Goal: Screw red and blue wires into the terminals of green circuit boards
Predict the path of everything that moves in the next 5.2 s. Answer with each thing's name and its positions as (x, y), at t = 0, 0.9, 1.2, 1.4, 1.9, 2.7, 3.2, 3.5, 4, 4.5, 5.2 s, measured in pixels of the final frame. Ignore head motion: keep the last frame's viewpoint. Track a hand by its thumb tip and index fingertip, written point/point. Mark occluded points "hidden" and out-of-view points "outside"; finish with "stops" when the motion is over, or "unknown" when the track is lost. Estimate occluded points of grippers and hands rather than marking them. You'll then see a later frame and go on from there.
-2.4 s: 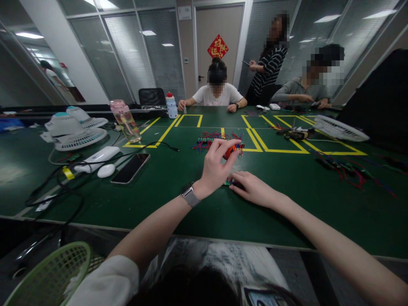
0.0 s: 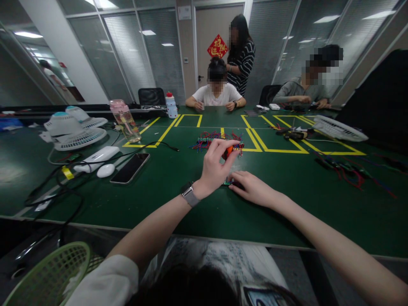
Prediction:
left hand: (238, 151)/(239, 144) (234, 150)/(243, 141) (236, 149)/(242, 142) (239, 152)/(242, 146) (237, 150)/(239, 138) (236, 150)/(241, 144) (231, 148)/(240, 140) (236, 150)/(239, 142) (233, 149)/(240, 138) (232, 149)/(240, 136) (234, 149)/(236, 137)

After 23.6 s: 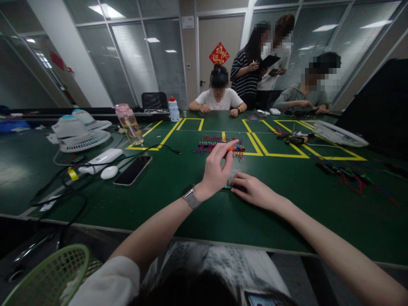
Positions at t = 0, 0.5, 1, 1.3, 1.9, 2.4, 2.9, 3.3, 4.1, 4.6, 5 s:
orange-handled screwdriver: (231, 150) (231, 159) (230, 158) (229, 151) (229, 151) (228, 159) (232, 158) (234, 159) stops
left hand: (232, 152)/(239, 142) (231, 152)/(241, 143) (237, 154)/(241, 147) (232, 151)/(238, 143) (230, 151)/(236, 141) (226, 153)/(236, 140) (239, 157)/(242, 148) (241, 160)/(245, 148) stops

